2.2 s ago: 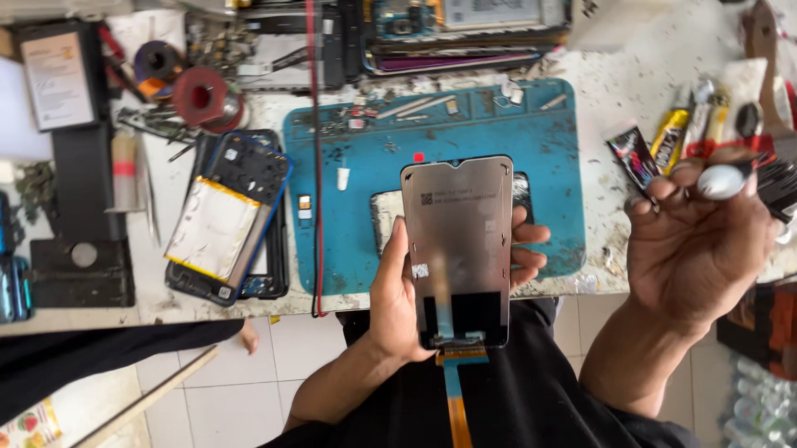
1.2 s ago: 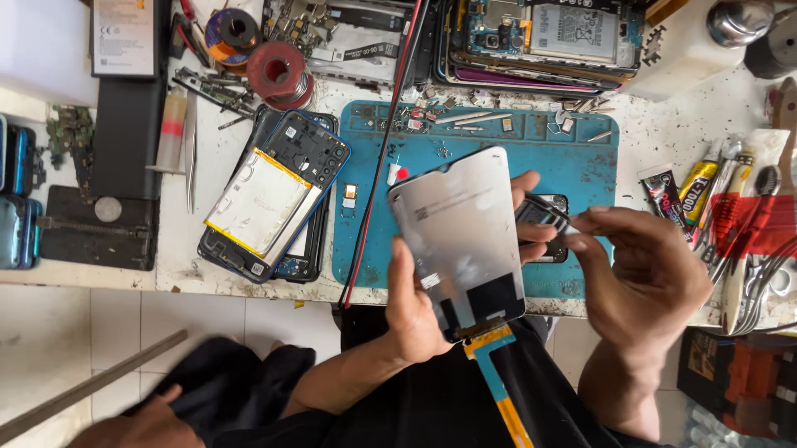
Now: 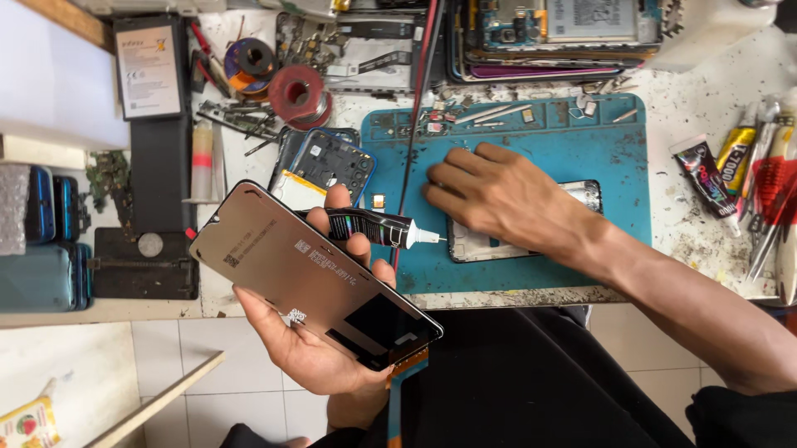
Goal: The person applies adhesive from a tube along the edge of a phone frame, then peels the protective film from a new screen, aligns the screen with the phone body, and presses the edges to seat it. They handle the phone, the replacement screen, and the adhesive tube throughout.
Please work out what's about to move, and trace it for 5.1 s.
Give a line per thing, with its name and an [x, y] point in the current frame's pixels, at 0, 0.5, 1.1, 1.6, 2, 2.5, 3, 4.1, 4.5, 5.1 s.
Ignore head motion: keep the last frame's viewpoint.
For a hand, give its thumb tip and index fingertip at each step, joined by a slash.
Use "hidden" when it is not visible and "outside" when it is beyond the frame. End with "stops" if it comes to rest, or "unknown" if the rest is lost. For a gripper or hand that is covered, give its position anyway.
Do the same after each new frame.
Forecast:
replacement phone screen with orange flex cable: [315, 276] [379, 261] [539, 247] [547, 242] [517, 245] [590, 236] [611, 222] [586, 209] [694, 250] outside
black adhesive tube: [370, 227] [411, 223] [477, 230] [486, 226] [471, 225] [527, 211] [552, 196] [722, 136] [742, 137] [742, 137]
small white tube cap: [471, 190] [544, 212] [659, 274] [663, 268] [652, 244] [627, 218] [649, 196] outside hidden hidden
left hand: [237, 288]/[308, 218] [297, 260]/[379, 190] [463, 224]/[552, 173] [474, 216]/[561, 167] [439, 239]/[527, 180] [504, 240]/[625, 181] [537, 217]/[643, 160] [527, 220]/[593, 136] [741, 378]/[620, 136] outside/[787, 226]
right hand: [463, 203]/[441, 188] [573, 217]/[566, 184] [792, 263]/[768, 246] [778, 260]/[761, 242] [732, 235]/[757, 228] [697, 202]/[709, 159] [708, 190]/[717, 182] outside [783, 245]/outside outside

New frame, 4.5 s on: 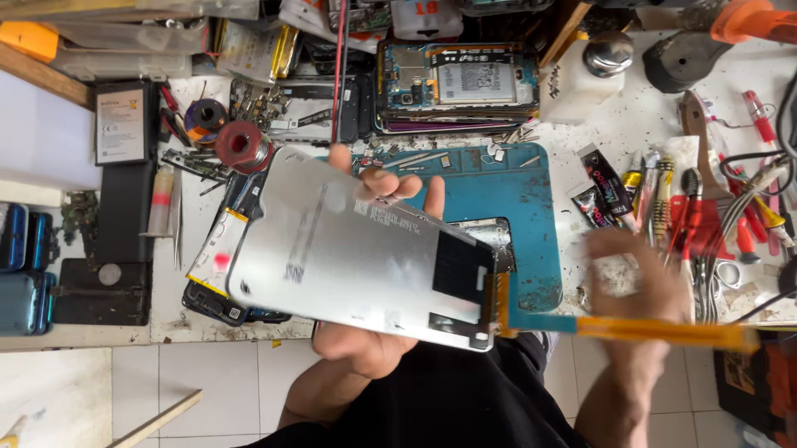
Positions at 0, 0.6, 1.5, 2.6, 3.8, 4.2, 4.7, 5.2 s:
replacement phone screen with orange flex cable: [361, 253] [575, 302] [664, 311] [549, 287] [381, 245] [362, 228] [355, 228] [355, 231]
black and silver phone frame: [492, 243] [492, 243] [492, 243] [425, 231] [315, 219] [315, 226] stops
left hand: [322, 346]/[344, 165] [544, 399]/[504, 239] [386, 307]/[353, 210] [430, 307]/[358, 183] [331, 313]/[321, 205] [323, 297]/[319, 197] stops
right hand: [583, 264]/[588, 251] [634, 390]/[615, 245] [633, 365]/[699, 249] [519, 329]/[594, 235] [377, 296]/[376, 236] [362, 285]/[361, 236] [353, 282]/[351, 234] [359, 286]/[350, 238]

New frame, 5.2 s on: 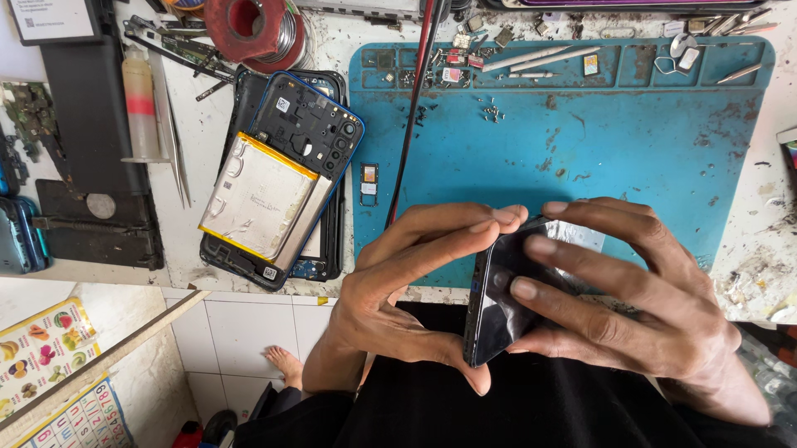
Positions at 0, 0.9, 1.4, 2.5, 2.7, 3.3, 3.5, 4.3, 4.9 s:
left hand: [486, 395]/[488, 237] [508, 380]/[503, 228] [507, 377]/[500, 228] unknown
right hand: [517, 351]/[516, 289] [519, 355]/[514, 312] [517, 355]/[510, 309] [518, 363]/[504, 317] [520, 361]/[505, 313] [512, 356]/[505, 310] [511, 358]/[504, 312] [508, 359]/[504, 309] [502, 368]/[496, 316]

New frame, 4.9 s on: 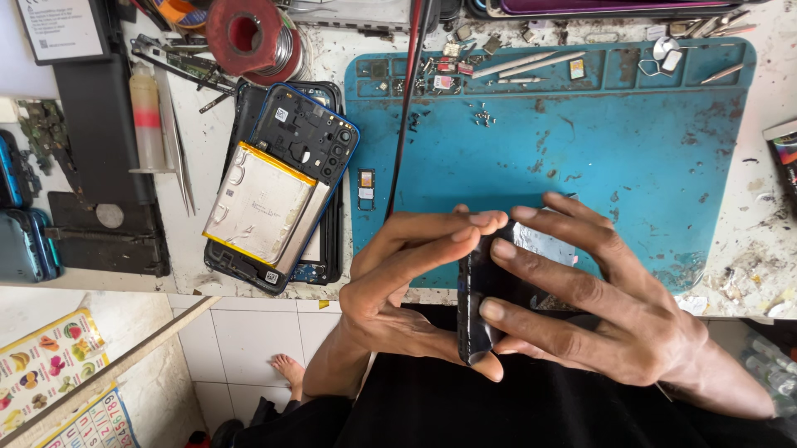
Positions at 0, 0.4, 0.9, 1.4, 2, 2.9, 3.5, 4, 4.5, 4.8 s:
replacement phone screen with orange flex cable: [511, 281] [566, 292] [624, 322] [680, 371] [680, 387] [621, 369] [609, 362] [596, 354] [603, 352] [603, 349]
black and silver phone frame: [466, 302] [509, 315] [624, 322] [680, 371] [680, 387] [621, 369] [609, 362] [596, 354] [603, 352] [603, 349]
left hand: [498, 375]/[469, 237] [538, 404]/[515, 249] [593, 356]/[485, 172] [582, 282]/[653, 225] [575, 252]/[691, 269] outside outside outside outside outside
right hand: [497, 360]/[488, 309] [535, 374]/[608, 332] outside/[681, 387] outside outside outside outside outside outside outside

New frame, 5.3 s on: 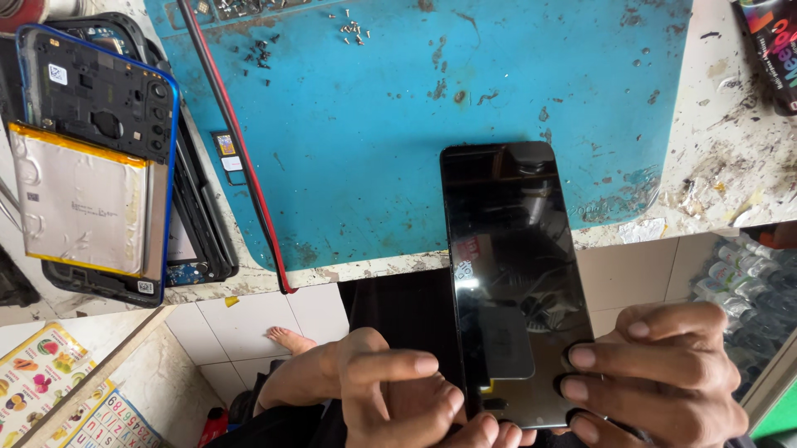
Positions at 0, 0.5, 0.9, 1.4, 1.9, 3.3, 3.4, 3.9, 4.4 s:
replacement phone screen with orange flex cable: [514, 284] [521, 281] [527, 282] [542, 286] [551, 294] [534, 302] [533, 300] [541, 307] [648, 336]
black and silver phone frame: [514, 284] [521, 281] [527, 282] [542, 286] [551, 294] [534, 302] [533, 300] [541, 307] [654, 400]
left hand: [512, 412]/[489, 420] [563, 447]/[539, 414] [532, 426]/[485, 430] outside/[510, 439] outside/[519, 439] [570, 446]/outside [575, 447]/[554, 445] outside [676, 440]/[666, 421]
right hand: [566, 394]/[580, 393] [566, 379]/[580, 396] [619, 403]/[626, 416] [607, 419]/[657, 401] [604, 421]/[683, 409] outside/[612, 423] outside/[603, 422] outside/[610, 437] [704, 445]/[710, 362]

